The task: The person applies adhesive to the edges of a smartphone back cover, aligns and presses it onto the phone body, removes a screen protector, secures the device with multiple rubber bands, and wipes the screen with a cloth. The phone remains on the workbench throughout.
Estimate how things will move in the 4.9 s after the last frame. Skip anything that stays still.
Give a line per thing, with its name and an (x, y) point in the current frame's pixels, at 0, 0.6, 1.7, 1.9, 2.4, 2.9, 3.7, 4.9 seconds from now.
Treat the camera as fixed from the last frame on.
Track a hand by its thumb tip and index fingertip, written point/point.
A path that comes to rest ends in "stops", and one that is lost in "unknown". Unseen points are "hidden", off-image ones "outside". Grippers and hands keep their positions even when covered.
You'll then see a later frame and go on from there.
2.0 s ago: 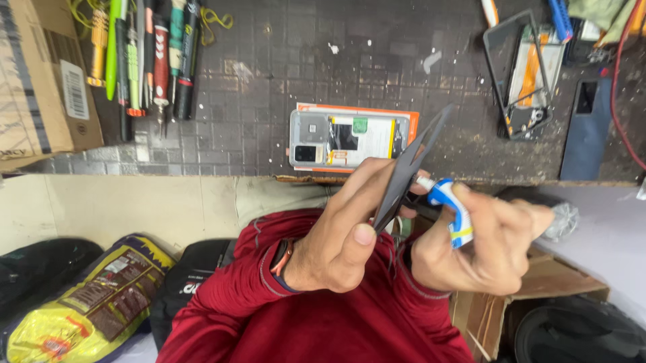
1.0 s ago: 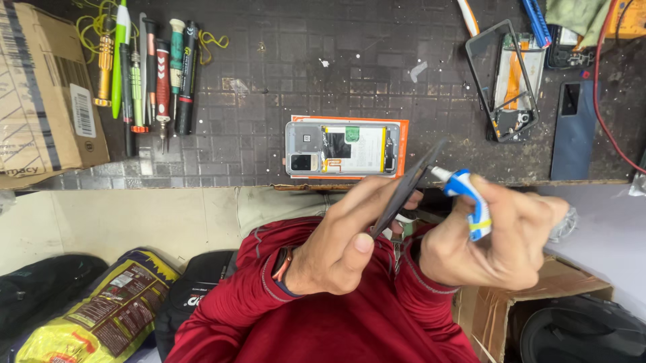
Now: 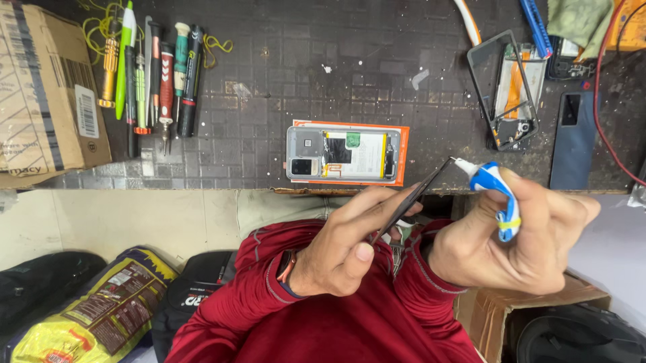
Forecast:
blue and white glue tube: (499, 190) (492, 196) (490, 213) (475, 216) (460, 219) (447, 224) (441, 228) (408, 239)
phone back cover: (412, 200) (411, 202) (410, 205) (409, 206) (407, 197) (404, 194) (402, 188) (388, 183)
left hand: (367, 245)/(410, 185) (368, 248)/(411, 188) (367, 251)/(410, 188) (366, 252)/(412, 189) (369, 247)/(407, 179) (368, 241)/(402, 178) (365, 235)/(400, 175) (353, 233)/(394, 187)
right hand: (494, 169)/(507, 165) (491, 175)/(504, 170) (482, 193)/(500, 188) (472, 192)/(487, 191) (456, 205)/(473, 193) (447, 216)/(464, 199) (437, 218)/(451, 203) (409, 229)/(414, 210)

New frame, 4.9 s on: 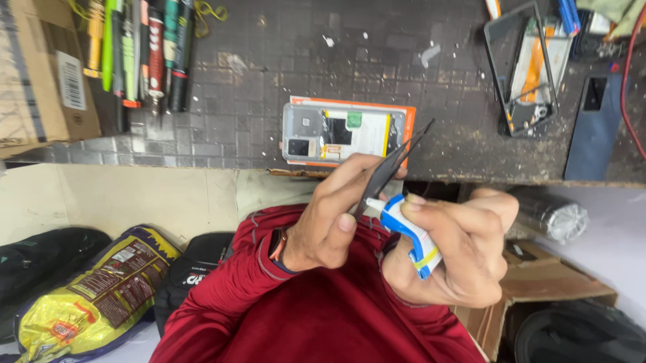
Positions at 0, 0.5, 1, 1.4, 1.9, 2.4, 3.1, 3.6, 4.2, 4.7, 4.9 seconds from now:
blue and white glue tube: (408, 227) (393, 227) (383, 228) (378, 232) (373, 233) (366, 238) (356, 244) (402, 258) (387, 221) (375, 235) (375, 237)
phone back cover: (390, 167) (381, 169) (377, 163) (375, 159) (373, 153) (367, 137) (348, 119) (298, 114) (262, 123) (264, 126) (265, 127)
left hand: (349, 219)/(396, 172) (343, 214)/(392, 166) (314, 221)/(389, 189) (300, 226)/(391, 190) (290, 225)/(392, 191) (264, 222)/(392, 183) (241, 209)/(372, 128) (203, 176)/(332, 88) (219, 167)/(311, 91) (226, 176)/(314, 93) (229, 174)/(316, 97)
right hand: (409, 216)/(415, 196) (385, 231)/(398, 205) (374, 238)/(388, 206) (379, 232)/(389, 205) (375, 246)/(383, 210) (371, 246)/(377, 214) (369, 245)/(364, 220) (404, 231)/(417, 229) (396, 202)/(401, 199) (392, 215)/(387, 209) (388, 224)/(385, 213)

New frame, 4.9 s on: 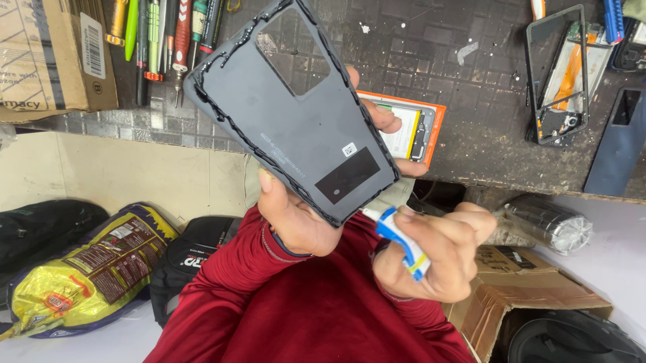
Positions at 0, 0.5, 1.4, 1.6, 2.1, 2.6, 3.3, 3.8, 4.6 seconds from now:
blue and white glue tube: (403, 237) (461, 230) (487, 7) outside stops
phone back cover: (295, 114) (303, 117) (282, 157) (296, 169) (334, 259) (416, 183) (366, 125) stops
smartphone body: (404, 129) (404, 129) (404, 129) (404, 129) (404, 129) (404, 129) (404, 129) (357, 127) (357, 128)
left hand: (258, 159)/(346, 87) (262, 168)/(347, 82) (250, 191)/(305, 125) (285, 206)/(332, 141) (320, 309)/(379, 241) (295, 259)/(326, 143) (324, 159)/(297, 55) (323, 153)/(324, 79) (344, 141)/(327, 69)
right hand: (404, 223)/(404, 212) (451, 231)/(467, 220) (492, 31)/outside (483, 88)/(520, 65) (405, 243)/(352, 264) (473, 234)/(389, 187) (380, 164)/(395, 97) (380, 164)/(391, 97) (380, 170)/(391, 97)

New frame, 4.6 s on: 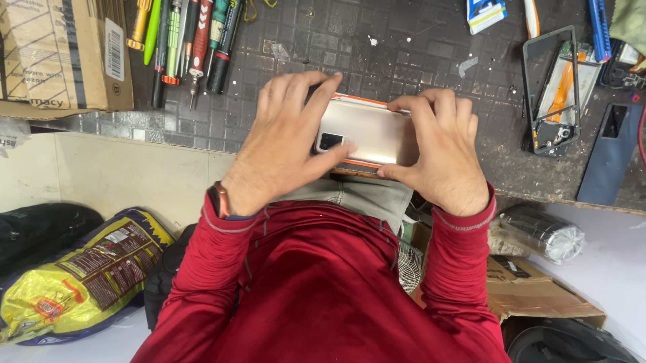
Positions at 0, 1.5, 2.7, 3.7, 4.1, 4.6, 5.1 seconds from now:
phone back cover: (367, 132) (397, 148) (395, 138) hidden hidden hidden hidden
smartphone body: (367, 133) (399, 152) (397, 139) (375, 142) (385, 159) (386, 162) (400, 199)
printed clear screen film: hidden hidden hidden (368, 144) (381, 163) (383, 168) (399, 202)
left hand: (349, 148)/(334, 79) (366, 157)/(366, 137) (355, 136)/(361, 121) (370, 155)/(365, 89) (375, 143)/(419, 113) (373, 150)/(418, 128) (395, 201)/(424, 199)
right hand: (381, 177)/(394, 107) (410, 166)/(423, 148) (435, 151)/(445, 140) (381, 201)/(391, 208) (364, 210)/(365, 222) (362, 241)/(376, 229) (444, 168)/(468, 163)

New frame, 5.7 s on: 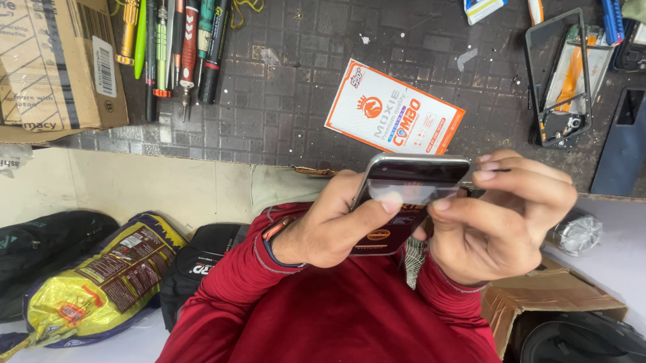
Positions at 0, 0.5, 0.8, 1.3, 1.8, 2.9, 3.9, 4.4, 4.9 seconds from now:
smartphone body: (402, 205) (397, 194) (399, 193) (394, 186) (384, 182) (331, 128) (297, 114) (310, 115) (355, 129)
printed clear screen film: (400, 210) (393, 209) (394, 207) (390, 201) (381, 196) (393, 285) (282, 8) stops
left hand: (393, 198)/(425, 203) (389, 182)/(425, 178) (389, 181)/(422, 183) (386, 172)/(418, 172) (355, 171)/(405, 158) (313, 101)/(362, 77) (268, 93)/(323, 58) (281, 96)/(330, 60) (332, 131)/(347, 96)
right hand: (423, 188)/(444, 199) (413, 198)/(432, 204) (413, 195)/(432, 202) (407, 190)/(427, 191) (401, 181)/(421, 186) (483, 337)/(480, 324) (409, 126)/(398, 122) (361, 193)/(381, 166) (394, 185)/(407, 143)

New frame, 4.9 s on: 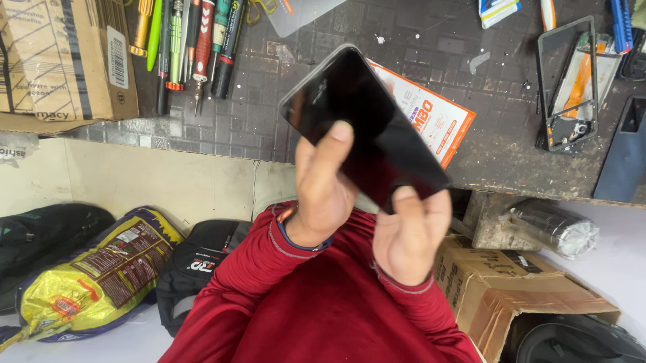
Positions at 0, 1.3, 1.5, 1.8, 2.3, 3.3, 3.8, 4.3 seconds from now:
smartphone body: (365, 129) (472, 160) (470, 159) (469, 161) (491, 123) (497, 115) (492, 118) (456, 136)
left hand: (344, 130)/(359, 96) (449, 167)/(450, 146) (448, 166)/(447, 145) (452, 165)/(448, 140) (445, 104)/(458, 100) (461, 126)/(482, 89) (458, 129)/(476, 94) (459, 114)/(473, 72)
right hand: (401, 186)/(416, 145) (499, 184)/(482, 147) (494, 184)/(480, 149) (489, 183)/(478, 147) (512, 149)/(493, 123) (515, 137)/(494, 118) (507, 140)/(493, 114) (524, 106)/(496, 111)

